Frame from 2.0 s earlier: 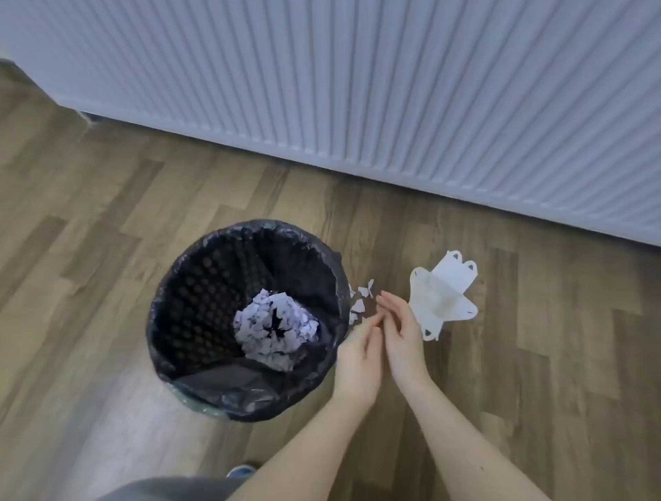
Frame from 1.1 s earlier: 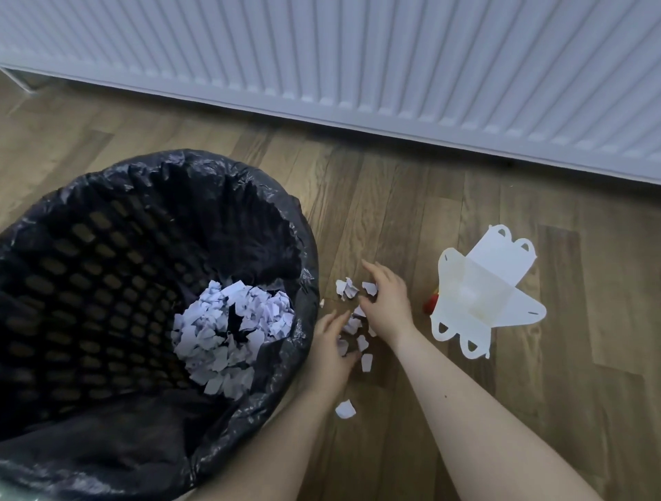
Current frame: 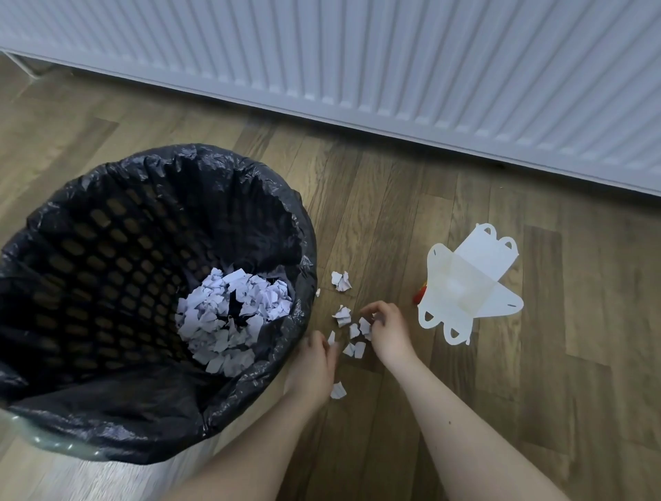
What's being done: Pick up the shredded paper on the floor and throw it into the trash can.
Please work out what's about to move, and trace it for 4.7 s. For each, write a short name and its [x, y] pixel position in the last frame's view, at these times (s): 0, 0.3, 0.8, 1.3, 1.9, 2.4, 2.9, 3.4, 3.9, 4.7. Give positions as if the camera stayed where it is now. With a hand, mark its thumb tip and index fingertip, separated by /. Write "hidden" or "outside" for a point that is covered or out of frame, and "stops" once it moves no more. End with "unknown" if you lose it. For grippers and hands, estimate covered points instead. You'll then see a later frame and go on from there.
bunch of white paper scraps: [353, 319] [337, 315] [343, 318] hidden hidden hidden hidden hidden hidden hidden
small clump of white paper scraps: [341, 281] [341, 281] [341, 281] [341, 281] [341, 281] [341, 281] [341, 281] [339, 297] [351, 299] [358, 367]
bunch of white paper scraps: [354, 349] [354, 349] [354, 349] [354, 349] [354, 349] [354, 349] [354, 349] [351, 356] [328, 334] [337, 366]
left hand: [336, 342]/[325, 341] [342, 379]/[338, 360] [346, 383]/[340, 370] [422, 372]/[410, 362] [180, 227]/[182, 258] [362, 221]/[374, 199] [342, 350]/[324, 314] [350, 353]/[355, 345] [329, 335]/[337, 333] [337, 367]/[330, 362]
right hand: [377, 316]/[363, 313] [337, 320]/[346, 301] [360, 311]/[357, 309] [362, 196]/[365, 205] [163, 218]/[178, 203] [363, 223]/[359, 211] [360, 310]/[347, 295] [349, 293]/[332, 283] [350, 298]/[351, 298] [356, 367]/[363, 363]

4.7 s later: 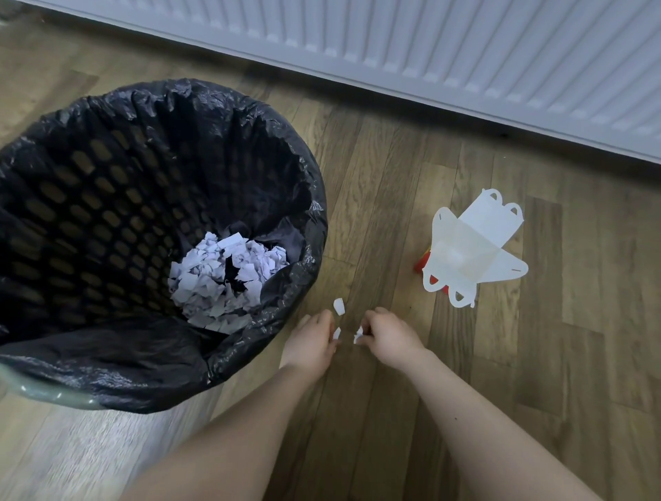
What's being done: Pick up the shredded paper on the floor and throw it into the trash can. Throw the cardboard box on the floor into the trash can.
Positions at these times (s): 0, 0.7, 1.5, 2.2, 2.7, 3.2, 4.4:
small clump of white paper scraps: [358, 334] [360, 313] [362, 288] [337, 257] hidden hidden hidden
left hand: [337, 334]/[330, 328] [338, 315]/[324, 309] [332, 319]/[324, 316] [335, 314]/[333, 318] [407, 273]/[392, 308] [354, 132]/[349, 164] [243, 48]/[268, 37]
right hand: [356, 334]/[363, 330] [337, 302]/[347, 299] [350, 288]/[353, 288] [337, 256]/[335, 260] unknown

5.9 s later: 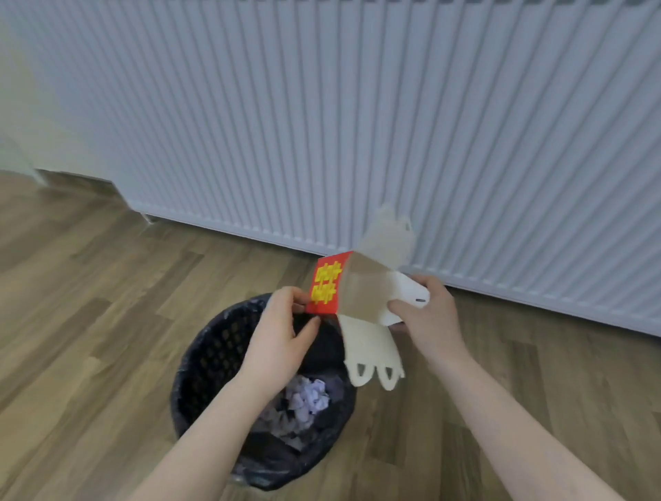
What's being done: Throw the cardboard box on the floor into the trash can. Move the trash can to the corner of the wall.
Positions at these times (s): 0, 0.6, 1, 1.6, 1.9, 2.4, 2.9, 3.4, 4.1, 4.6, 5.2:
trash can with black liner: [263, 390] [263, 390] [263, 390] [268, 390] [275, 385] [432, 190] hidden hidden hidden outside outside
open red and white cardboard box: [364, 291] [263, 400] stops
left hand: [317, 316]/[314, 302] [204, 381]/[212, 343] [209, 356]/[212, 326] [186, 364]/[197, 355] [192, 354]/[206, 345] [263, 152]/[290, 157] unknown
right hand: [393, 304]/[397, 285] [279, 332]/[303, 304] [335, 307]/[332, 293] [350, 354]/[331, 359] [359, 354]/[337, 356] [591, 196]/[529, 204] unknown

